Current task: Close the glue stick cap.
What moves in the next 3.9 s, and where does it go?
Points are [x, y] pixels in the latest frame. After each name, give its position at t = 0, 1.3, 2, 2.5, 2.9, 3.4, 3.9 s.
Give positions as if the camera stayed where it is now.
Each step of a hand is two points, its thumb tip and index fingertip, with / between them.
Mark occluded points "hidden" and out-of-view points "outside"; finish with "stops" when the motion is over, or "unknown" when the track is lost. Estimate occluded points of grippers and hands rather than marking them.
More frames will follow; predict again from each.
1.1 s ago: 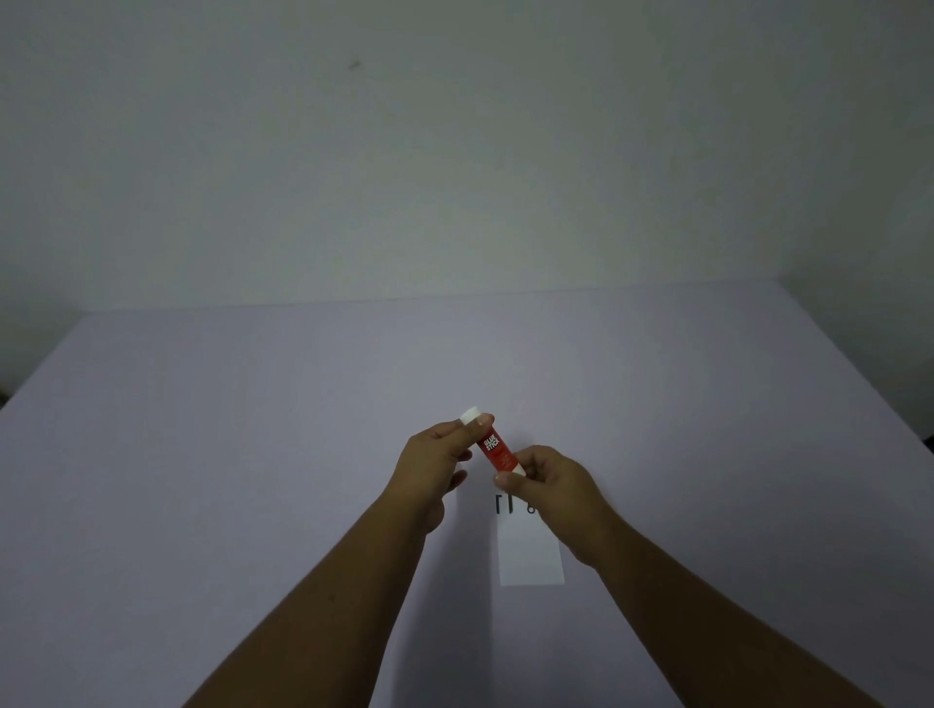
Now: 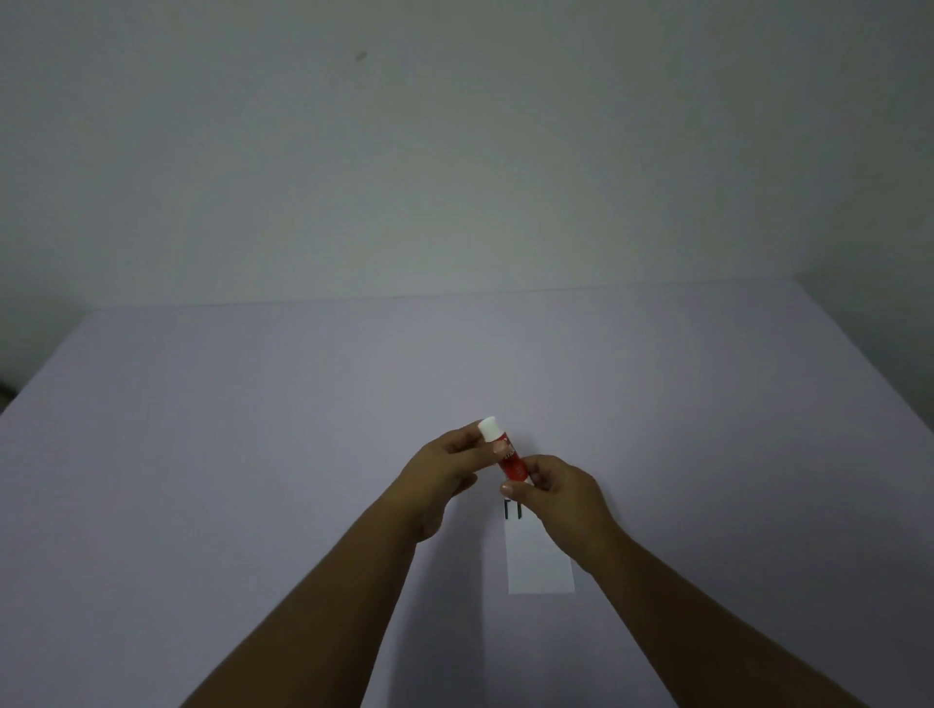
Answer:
left hand: [501, 445]/[496, 429] [460, 436]/[468, 434] [496, 449]/[493, 436] [492, 433]/[495, 421] [491, 444]/[490, 427] [493, 458]/[488, 442] [496, 458]/[489, 443]
right hand: [500, 479]/[510, 473] [504, 490]/[508, 496] [518, 489]/[519, 491] [537, 467]/[534, 442] [532, 473]/[528, 455] stops

